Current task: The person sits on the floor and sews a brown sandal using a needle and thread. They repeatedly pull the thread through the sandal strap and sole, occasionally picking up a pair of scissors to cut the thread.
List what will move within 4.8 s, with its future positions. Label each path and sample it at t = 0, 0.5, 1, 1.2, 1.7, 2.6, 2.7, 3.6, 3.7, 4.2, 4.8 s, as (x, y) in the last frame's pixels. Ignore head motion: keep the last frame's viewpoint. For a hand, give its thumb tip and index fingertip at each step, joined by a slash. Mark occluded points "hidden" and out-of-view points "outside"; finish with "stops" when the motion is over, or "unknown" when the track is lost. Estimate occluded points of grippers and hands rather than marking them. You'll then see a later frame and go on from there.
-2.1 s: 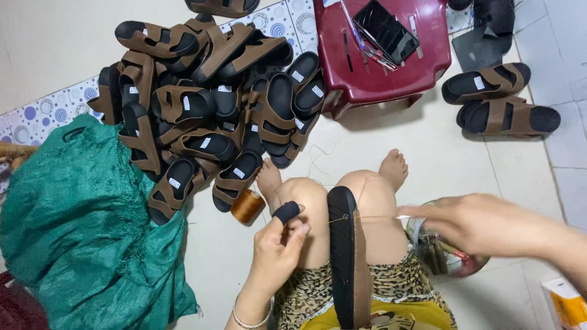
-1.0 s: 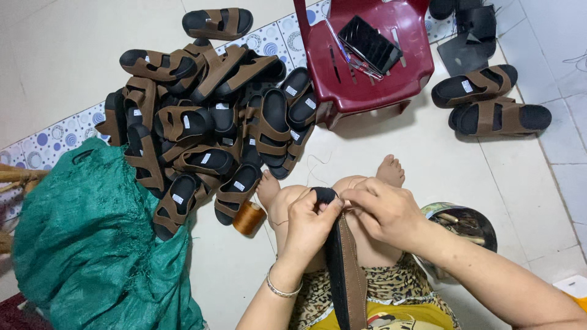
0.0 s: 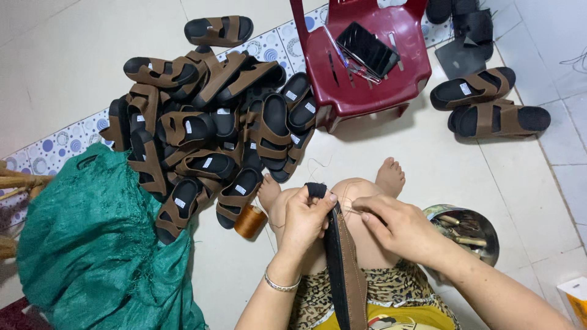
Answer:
brown sandal with black sole: (345, 266) (343, 263) (343, 261) (340, 258) (338, 252) (343, 258) (342, 258) (340, 262) (341, 261) (335, 244) (335, 244)
wooden-handled sewing awl: (369, 215) (498, 198) (384, 226) (381, 222) (360, 226) (364, 221) (362, 220) (368, 241) (363, 240) hidden hidden
left hand: (335, 200)/(332, 204) (316, 205)/(319, 208) (311, 212)/(323, 206) (303, 177)/(304, 162) (284, 147)/(295, 146) (272, 201)/(265, 205) (274, 205)/(264, 210) (315, 249)/(308, 256) (320, 236)/(302, 246) (292, 220)/(293, 225) (285, 253)/(273, 238)
right hand: (364, 218)/(352, 209) (497, 196)/(481, 202) (362, 230)/(361, 231) (358, 227)/(355, 228) (346, 214)/(350, 231) (343, 224)/(340, 230) (343, 223)/(344, 234) (353, 219)/(358, 235) (348, 221)/(353, 237) (359, 201)/(356, 210) (354, 92)/(360, 82)

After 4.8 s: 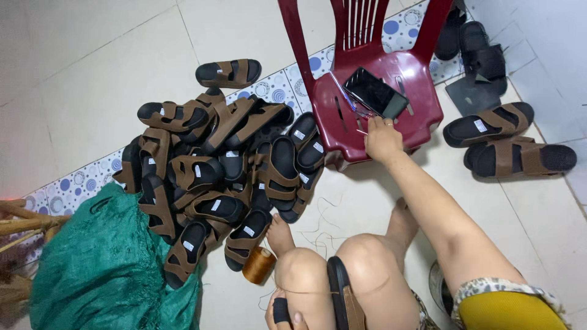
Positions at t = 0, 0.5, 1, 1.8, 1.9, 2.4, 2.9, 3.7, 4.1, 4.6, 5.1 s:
brown sandal with black sole: (345, 298) (345, 298) (357, 316) outside outside outside outside outside (360, 319) (360, 315) (361, 310)
wooden-handled sewing awl: hidden hidden (437, 234) outside outside outside hidden hidden outside outside outside
small red thread scissors: (368, 117) (385, 128) (430, 198) outside outside outside outside outside outside outside outside
left hand: (298, 316)/(284, 297) (298, 310)/(287, 291) outside outside outside (350, 327)/outside (345, 327)/(340, 329) outside outside/(336, 311) (339, 317)/(333, 325) (340, 315)/(334, 321)
right hand: (365, 137)/(371, 126) (393, 140)/(390, 134) (427, 215)/(427, 196) (422, 328)/(415, 302) (423, 329)/(418, 301) outside/(415, 311) (365, 329)/(372, 312) (366, 320)/(370, 303) (378, 320)/(369, 312) (376, 308)/(360, 305) (378, 308)/(363, 297)

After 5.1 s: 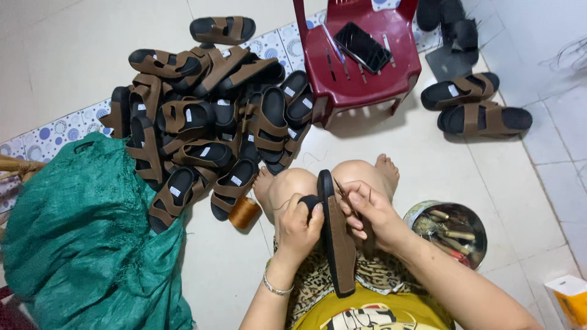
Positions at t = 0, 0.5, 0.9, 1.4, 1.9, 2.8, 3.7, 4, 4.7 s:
brown sandal with black sole: (338, 234) (345, 229) (351, 227) (348, 223) (348, 223) (346, 175) (324, 181) (306, 194) (490, 93)
wooden-handled sewing awl: (362, 237) (423, 186) (426, 185) (405, 137) hidden hidden (383, 220) (378, 244) (484, 162)
small red thread scissors: (345, 196) (344, 190) (342, 192) (373, 101) (356, 83) (354, 65) stops
left hand: (319, 208)/(313, 218) (322, 204)/(323, 206) (331, 203)/(330, 204) (311, 205)/(311, 213) (307, 200)/(310, 201) (254, 214)/(262, 214) (341, 227)/(322, 225) (302, 243)/(298, 233) (312, 246)/(318, 248)
right hand: (352, 198)/(340, 195) (359, 204)/(353, 193) (360, 198)/(358, 192) (372, 106)/(375, 110) (358, 93)/(362, 81) (373, 207)/(374, 188) (379, 224)/(367, 202) (366, 234)/(353, 226) (508, 130)/(498, 139)

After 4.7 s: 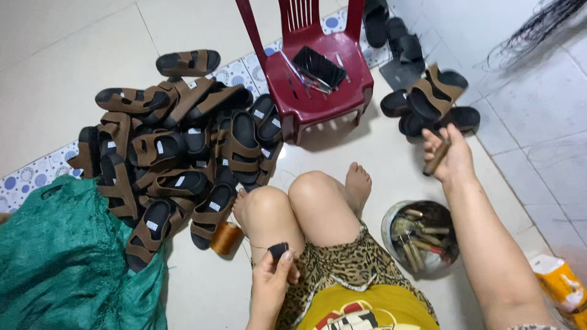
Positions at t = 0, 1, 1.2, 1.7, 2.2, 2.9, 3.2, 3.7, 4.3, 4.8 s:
brown sandal with black sole: (435, 96) (404, 95) stops
brown sandal with black sole: (213, 215) (213, 215) (213, 215) (208, 215) (196, 210) (296, 234) (354, 165) (288, 248) (302, 226) (302, 224)
wooden-handled sewing awl: (437, 157) (338, 213) (329, 193) (330, 199) (333, 200) (353, 245) (401, 208) (384, 221) (369, 248) (344, 258)
left hand: (289, 257)/(296, 259) (184, 231)/(189, 235) (212, 215)/(210, 221) (204, 210)/(198, 225) (201, 219)/(197, 230) (290, 288)/(274, 291) (198, 288)/(208, 278) (260, 283)/(249, 259) (315, 268)/(305, 250) (319, 284)/(292, 230)
right hand: (450, 127)/(444, 135) (326, 190)/(314, 191) (322, 180)/(309, 180) (327, 191)/(311, 191) (327, 189)/(312, 188) (351, 221)/(347, 203) (424, 167)/(407, 170) (371, 188)/(373, 164) (353, 257)/(336, 234) (352, 274)/(326, 260)

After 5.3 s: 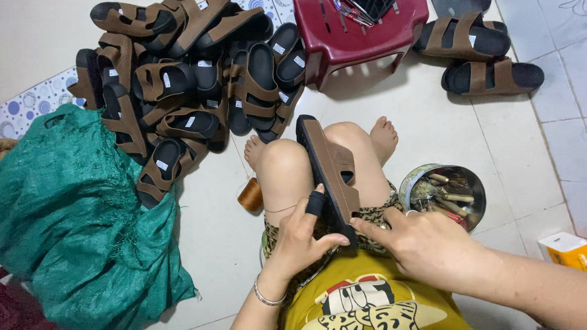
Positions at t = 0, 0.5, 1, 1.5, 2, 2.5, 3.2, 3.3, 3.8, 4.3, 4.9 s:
brown sandal with black sole: (328, 180) (325, 175) (329, 179) (332, 190) (336, 182) (342, 183) (335, 180) stops
wooden-handled sewing awl: (371, 228) (353, 220) (362, 236) (385, 233) (359, 220) (372, 218) (419, 225) (441, 235) (469, 206) (492, 181) (385, 211)
left hand: (349, 246)/(320, 191) (346, 239)/(313, 192) (342, 317)/(350, 266) (316, 237)/(321, 235) (275, 224)/(275, 207) (335, 235)/(322, 240) (223, 207)/(215, 196) (201, 213)/(189, 201) (200, 218)/(200, 216) (113, 223)/(113, 223) (352, 238)/(325, 182)
right hand: (401, 256)/(357, 225) (355, 232)/(362, 223) (345, 253)/(328, 213) (439, 180)/(427, 205) (354, 226)/(349, 205) (386, 229)/(364, 205) (397, 227)/(397, 248) (423, 214)/(432, 239) (380, 144)/(372, 145) (490, 176)/(469, 156) (390, 226)/(366, 211)

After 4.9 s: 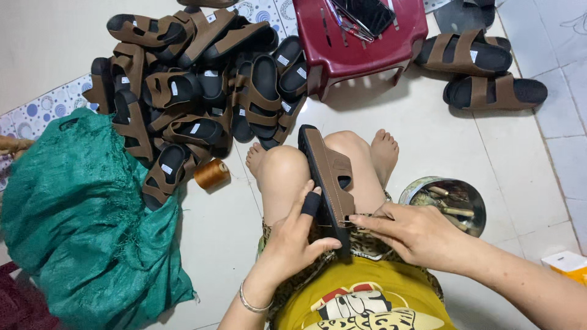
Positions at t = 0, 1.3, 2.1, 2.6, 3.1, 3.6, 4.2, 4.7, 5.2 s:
wooden-handled sewing awl: (371, 223) (365, 222) (351, 220) (377, 217) (390, 207) (369, 222) (373, 226) (348, 220) (368, 224)
left hand: (340, 248)/(316, 193) (348, 241)/(318, 194) (310, 250)/(320, 252) (317, 222)/(307, 206) (315, 229)/(305, 242) (295, 226)/(277, 202) (351, 239)/(322, 198) (344, 241)/(317, 206) (344, 242)/(335, 247)
right hand: (378, 238)/(355, 222) (380, 244)/(353, 223) (354, 229)/(357, 218) (391, 238)/(362, 213) (394, 216)/(377, 195) (377, 238)/(350, 221) (393, 246)/(356, 221) (348, 231)/(347, 221) (374, 237)/(355, 215)

